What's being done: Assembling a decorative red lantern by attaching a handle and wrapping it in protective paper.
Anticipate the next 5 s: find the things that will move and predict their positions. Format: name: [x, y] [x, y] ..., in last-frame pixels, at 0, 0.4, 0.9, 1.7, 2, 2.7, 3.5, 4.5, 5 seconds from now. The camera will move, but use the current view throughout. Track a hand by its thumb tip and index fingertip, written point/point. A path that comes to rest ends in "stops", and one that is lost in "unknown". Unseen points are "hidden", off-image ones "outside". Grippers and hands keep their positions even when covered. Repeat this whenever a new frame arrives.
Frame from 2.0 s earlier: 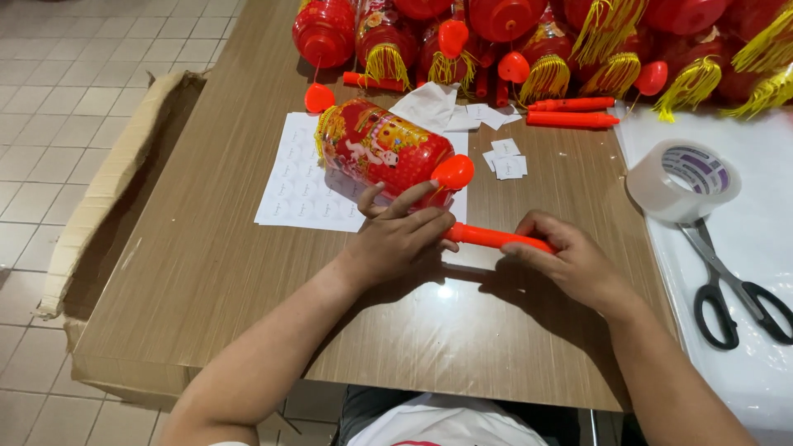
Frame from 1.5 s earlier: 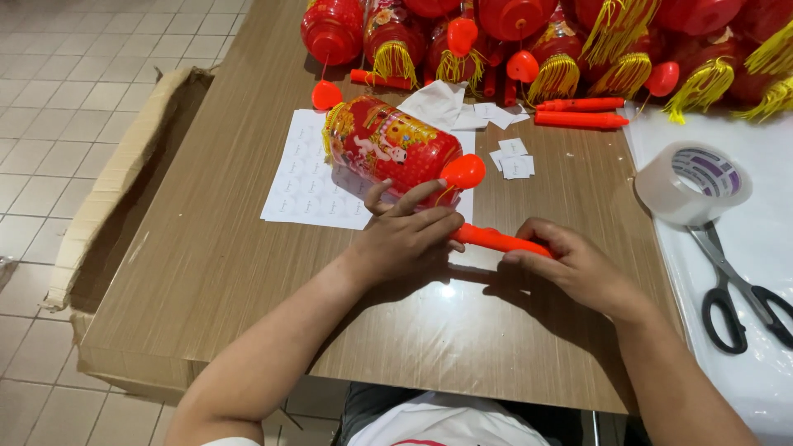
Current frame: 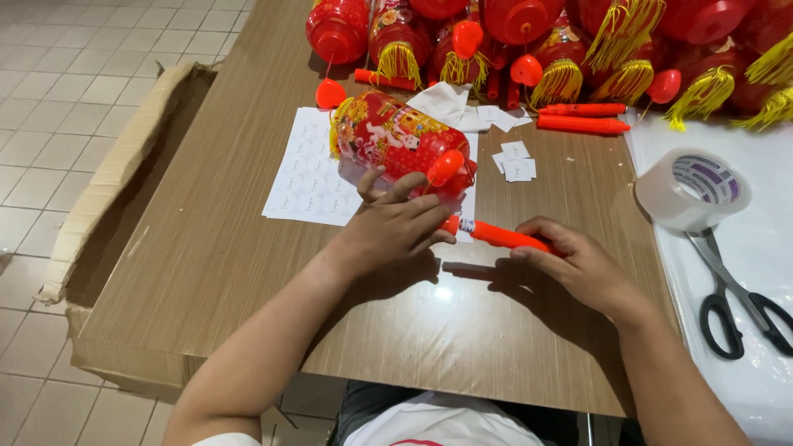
red plastic handle tube: [514, 240] [528, 222] [539, 206] [527, 218] [507, 234] [539, 213] [547, 226] stops
small red handle cap: [450, 224] [457, 242] [459, 251] stops
blue and white battery: [466, 225] [491, 202] [497, 191] [451, 248] [449, 245] [446, 247] [430, 230] [520, 171] [574, 129]
blue and white battery: hidden hidden hidden hidden hidden [459, 251] [441, 231] [527, 184] [580, 139]
left hand: [456, 243]/[447, 217] [459, 254]/[458, 231] [453, 216]/[462, 207] [429, 188]/[494, 227] [420, 192]/[491, 225] [433, 191]/[488, 230] [414, 182]/[470, 206] [421, 184]/[479, 216] [418, 183]/[478, 216]
right hand: [517, 255]/[507, 246] [527, 240]/[519, 229] [543, 224]/[544, 206] [544, 231]/[535, 209] [528, 241]/[518, 218] [552, 220]/[542, 204] [537, 230]/[549, 206] [521, 190]/[523, 165] [570, 130]/[584, 117]

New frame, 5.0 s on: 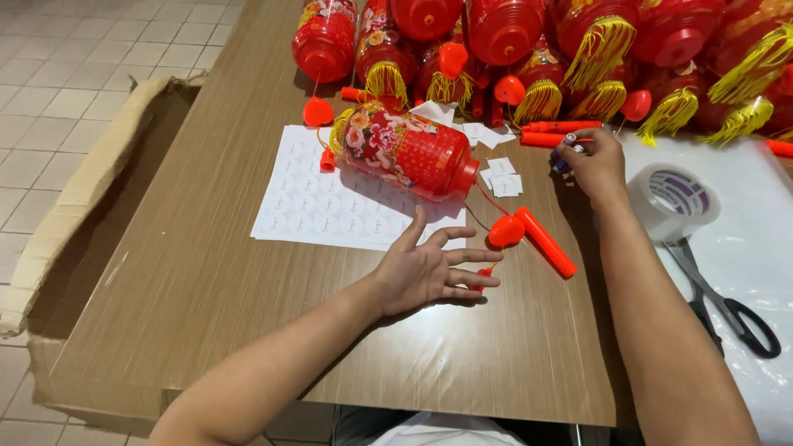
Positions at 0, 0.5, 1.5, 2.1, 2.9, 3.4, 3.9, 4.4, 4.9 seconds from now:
red plastic handle tube: [545, 242] [545, 242] [545, 242] [545, 242] [517, 239] [526, 260] stops
small red handle cap: [481, 280] [481, 280] [481, 280] [481, 280] [488, 286] [473, 253] stops
left hand: [417, 203]/[476, 234] [417, 204]/[477, 234] [417, 203]/[478, 234] [454, 247]/[469, 240] [486, 303]/[485, 284] [473, 261]/[477, 240] [473, 264]/[476, 245] stops
right hand: [556, 147]/[569, 135] [556, 154]/[578, 134] [565, 157]/[592, 130] [570, 181]/[599, 153] [513, 257]/[506, 234] [513, 273]/[507, 246] [511, 272]/[506, 248] [509, 273]/[502, 252] [512, 280]/[512, 259]

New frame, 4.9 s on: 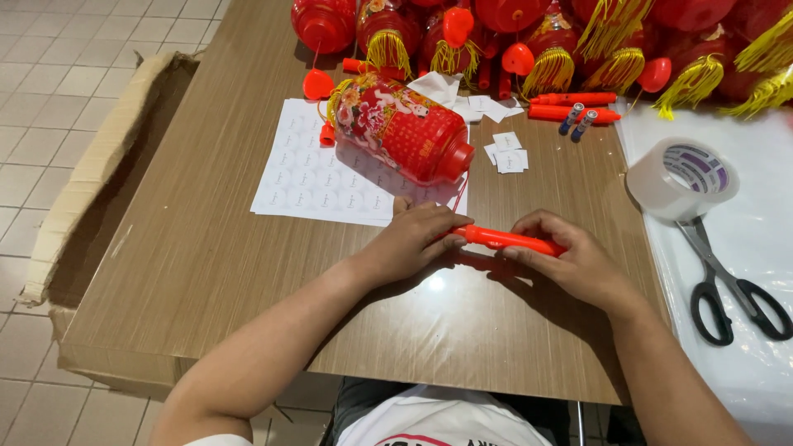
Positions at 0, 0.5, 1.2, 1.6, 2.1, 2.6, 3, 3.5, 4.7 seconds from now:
red lantern with yellow tassel: [403, 126] [403, 126] [403, 126] [403, 126] [403, 126] [403, 126] [392, 160] [425, 170] [440, 243]
red plastic handle tube: [518, 243] [519, 240] [517, 241] [516, 245] [519, 248] [550, 268] [588, 273] [586, 210] [508, 267]
small red handle cap: [463, 232] [462, 229] [462, 228] [463, 231] [465, 231] [492, 251] [549, 240] [582, 152] [502, 218]
left hand: [467, 244]/[470, 226] [466, 241]/[470, 222] [465, 239]/[468, 220] [466, 240]/[469, 220] [468, 246]/[471, 226] [433, 245]/[442, 160] [369, 214]/[410, 131] [422, 207]/[410, 121] [415, 173]/[393, 175]
right hand: [508, 259]/[510, 238] [513, 253]/[514, 238] [515, 253]/[516, 242] [523, 239]/[521, 253] [515, 254]/[516, 257] [556, 270]/[541, 289] [602, 322]/[578, 291] [581, 214]/[561, 239] [519, 187]/[544, 200]

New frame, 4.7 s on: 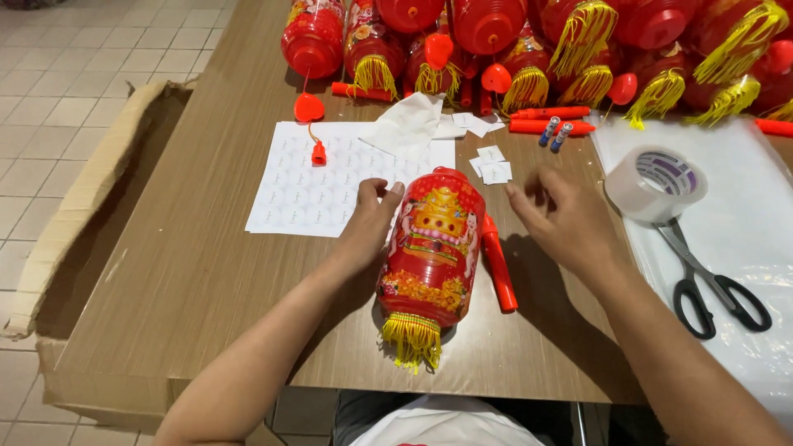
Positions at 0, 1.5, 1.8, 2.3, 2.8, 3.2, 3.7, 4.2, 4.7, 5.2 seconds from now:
red lantern with yellow tassel: [432, 251] [432, 251] [432, 251] [432, 251] [432, 251] [440, 256] [450, 263] [470, 272] [469, 266] [466, 261]
white paper tissue: [413, 126] [391, 121] [392, 124] [393, 116] [336, 195] [375, 247] [426, 266] [445, 253] [491, 277] [525, 270]
left hand: [403, 185]/[383, 188] [349, 187]/[374, 175] [350, 189]/[376, 178] [350, 187]/[378, 178] [325, 188]/[354, 167] [444, 276]/[433, 248] [468, 294]/[500, 271] [480, 273]/[483, 224] [484, 305]/[513, 277] [498, 320]/[521, 278]
right hand: [502, 194]/[527, 206] [407, 155]/[408, 148] [407, 157]/[411, 148] [408, 144]/[413, 138] [468, 240]/[459, 229] [457, 303]/[467, 259] [478, 332]/[512, 248] [473, 346]/[522, 272] [479, 341]/[536, 269] [476, 341]/[528, 271]

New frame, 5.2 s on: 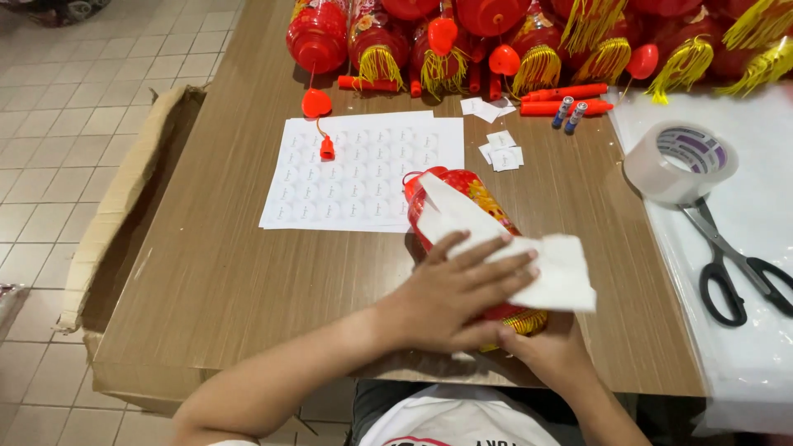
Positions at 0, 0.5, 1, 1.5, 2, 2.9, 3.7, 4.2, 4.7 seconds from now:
white paper tissue: [502, 250] [497, 243] [491, 241] [451, 183] [459, 187] [508, 251] [472, 177] [490, 219] [497, 242]
left hand: [500, 305]/[523, 262] [495, 299]/[510, 236] [489, 312]/[510, 235] [460, 236]/[476, 186] [454, 240]/[477, 189] [492, 328]/[533, 261] [454, 209]/[477, 176] [478, 289]/[517, 232] [482, 317]/[523, 257]

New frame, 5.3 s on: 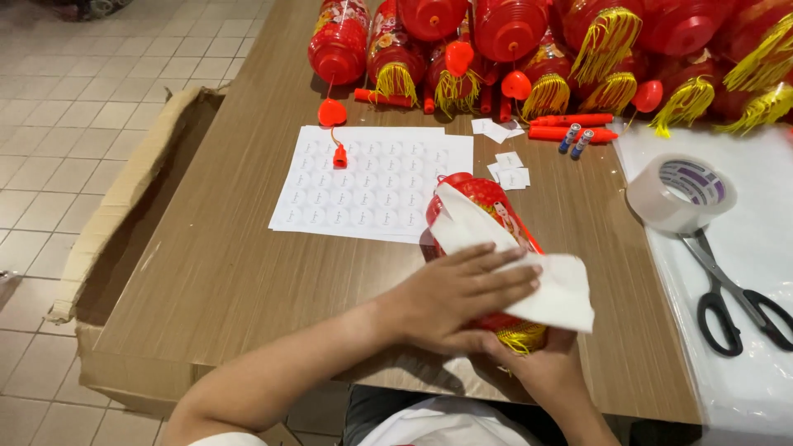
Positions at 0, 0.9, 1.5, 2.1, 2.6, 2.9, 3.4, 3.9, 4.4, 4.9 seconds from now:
white paper tissue: [508, 263] [478, 194] [500, 235] [491, 222] [515, 270] [480, 199] [479, 215] [496, 258] [491, 235] [494, 191]
left hand: [491, 326]/[525, 261] [466, 235]/[493, 197] [482, 309]/[526, 257] [485, 284]/[520, 233] [489, 334]/[527, 262] [464, 250]/[488, 203] [472, 274]/[506, 229] [478, 308]/[512, 248] [477, 284]/[505, 230] [474, 217]/[500, 185]
right hand: [486, 339]/[549, 277] [473, 342]/[534, 282] [480, 341]/[549, 285] [478, 340]/[542, 288] [487, 345]/[550, 288] [476, 350]/[540, 291] [473, 352]/[544, 286] [483, 344]/[534, 282] [474, 346]/[535, 285] [476, 342]/[543, 279]

